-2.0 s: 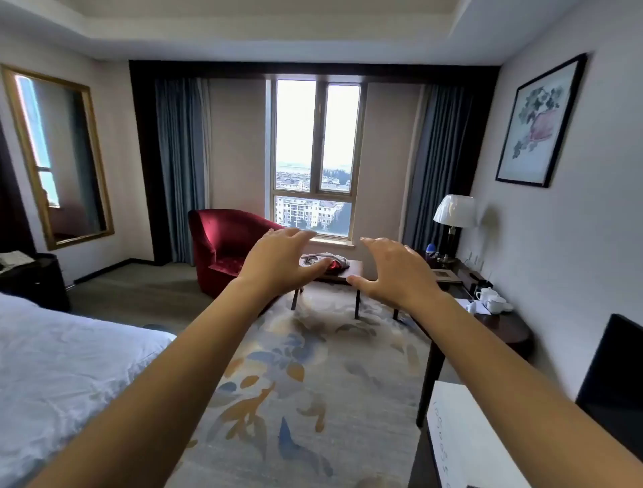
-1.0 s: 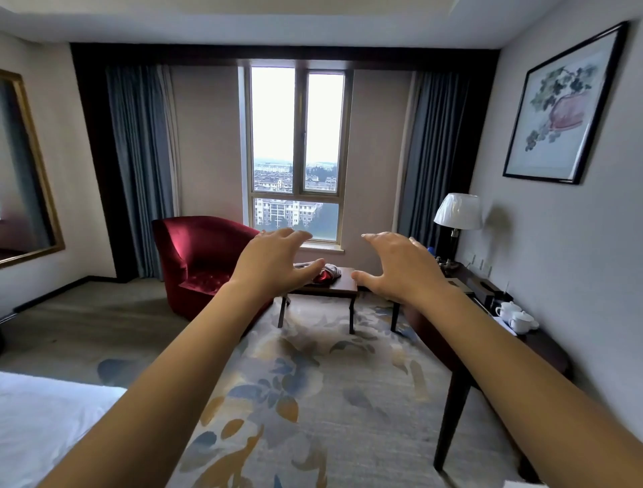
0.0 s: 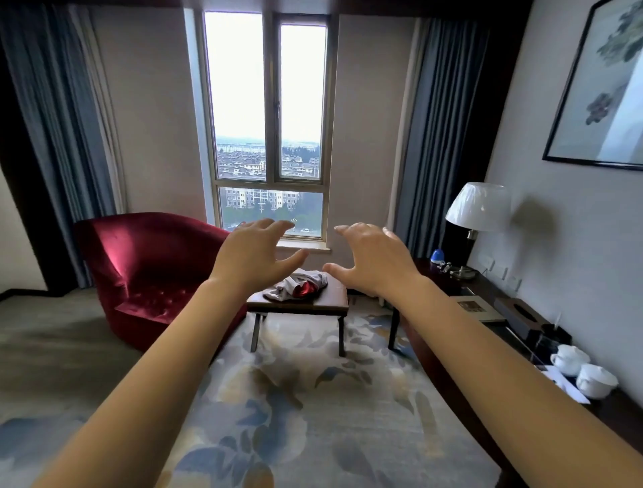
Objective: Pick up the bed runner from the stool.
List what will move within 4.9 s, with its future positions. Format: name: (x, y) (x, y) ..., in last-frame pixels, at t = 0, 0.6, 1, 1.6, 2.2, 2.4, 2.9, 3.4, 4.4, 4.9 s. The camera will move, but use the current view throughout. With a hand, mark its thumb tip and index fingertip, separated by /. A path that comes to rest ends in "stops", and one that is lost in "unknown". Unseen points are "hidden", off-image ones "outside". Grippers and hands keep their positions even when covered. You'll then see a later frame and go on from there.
left hand: (305, 248)/(292, 222) (287, 201)/(282, 188) (294, 192)/(288, 182) (297, 183)/(291, 176) (294, 177)/(291, 172) (296, 178)/(292, 173) (301, 205)/(296, 204) (299, 251)/(295, 251) (292, 287)/(294, 278) (290, 280)/(292, 277)
right hand: (323, 264)/(336, 223) (301, 211)/(311, 190) (301, 199)/(309, 183) (306, 187)/(310, 175) (304, 181)/(308, 173) (306, 181)/(309, 173) (306, 208)/(307, 203) (304, 255)/(305, 251) (307, 286)/(300, 277) (303, 278)/(300, 275)

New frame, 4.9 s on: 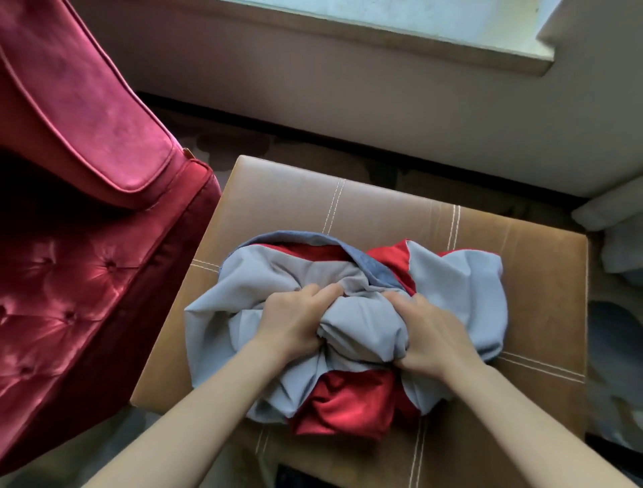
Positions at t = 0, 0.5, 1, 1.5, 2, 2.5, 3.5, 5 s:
left hand: (320, 332)/(333, 299) (329, 231)/(350, 134) unknown
right hand: (387, 350)/(376, 296) (490, 260)/(456, 138) unknown

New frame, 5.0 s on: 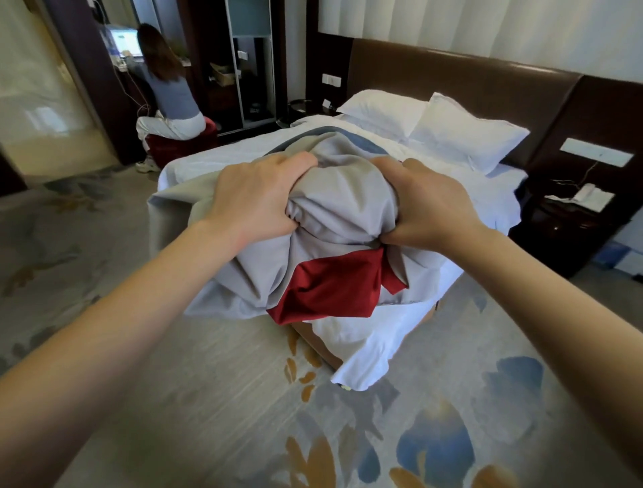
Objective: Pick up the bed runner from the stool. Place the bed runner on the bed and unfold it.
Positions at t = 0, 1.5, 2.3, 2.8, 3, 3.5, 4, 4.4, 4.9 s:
left hand: (302, 211)/(313, 167) (234, 96)/(241, 78) (240, 85)/(248, 69) (266, 75)/(274, 61) (271, 83)/(279, 70) (281, 117)/(289, 110) (288, 152)/(297, 148) (287, 182)/(297, 180) (290, 193)/(302, 188)
right hand: (372, 235)/(363, 164) (259, 109)/(260, 75) (256, 95)/(262, 67) (281, 83)/(286, 60) (283, 91)/(290, 71) (288, 125)/(296, 111) (295, 161)/(304, 151) (292, 194)/(305, 185) (295, 203)/(310, 193)

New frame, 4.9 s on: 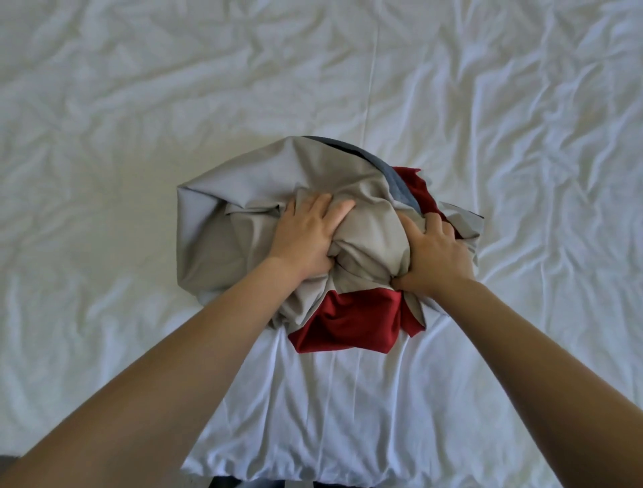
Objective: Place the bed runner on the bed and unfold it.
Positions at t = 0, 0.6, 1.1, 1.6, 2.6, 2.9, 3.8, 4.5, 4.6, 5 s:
left hand: (331, 253)/(346, 204) (369, 222)/(385, 161) (368, 225)/(371, 212) (215, 314)/(232, 307) (425, 280)/(405, 279) (517, 266)/(497, 273) (566, 273)/(558, 274) (362, 195)/(365, 200) (356, 201)/(365, 204) (235, 307)/(243, 307)
right hand: (389, 285)/(393, 212) (385, 239)/(424, 181) (405, 246)/(401, 263) (269, 364)/(258, 359) (437, 269)/(417, 260) (575, 254)/(554, 257) (615, 311)/(585, 294) (427, 231)/(413, 232) (427, 239)/(412, 242) (295, 374)/(302, 367)

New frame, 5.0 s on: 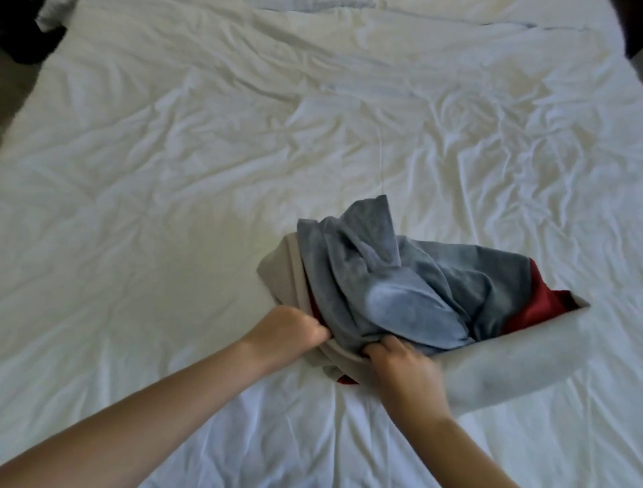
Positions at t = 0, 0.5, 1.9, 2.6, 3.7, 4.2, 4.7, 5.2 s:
left hand: (311, 340)/(316, 341) (369, 246)/(386, 224) (104, 209)/(111, 208) (285, 269)/(289, 229) (372, 356)/(370, 326) (366, 416)/(378, 406) (465, 317)/(470, 311) (480, 311)/(470, 314)
right hand: (370, 391)/(378, 382) (424, 269)/(436, 235) (166, 220)/(158, 208) (336, 258)/(331, 230) (434, 351)/(405, 321) (482, 438)/(466, 421) (495, 338)/(491, 319) (558, 366)/(539, 358)

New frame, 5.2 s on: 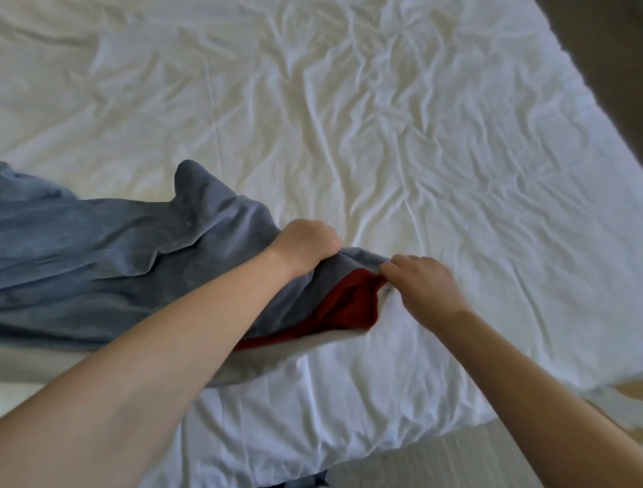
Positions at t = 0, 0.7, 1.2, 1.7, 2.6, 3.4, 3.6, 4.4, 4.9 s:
left hand: (328, 242)/(322, 248) (424, 222)/(424, 227) (276, 322)/(282, 304) (251, 347)/(250, 352) (239, 458)/(223, 454) (354, 234)/(366, 239) (381, 192)/(393, 193) (460, 180)/(477, 175) (502, 159)/(508, 166)
right hand: (407, 280)/(390, 277) (519, 320)/(501, 304) (353, 316)/(343, 302) (374, 340)/(366, 336) (351, 420)/(341, 407) (407, 243)/(404, 250) (438, 199)/(434, 204) (482, 227)/(487, 219) (542, 216)/(539, 211)

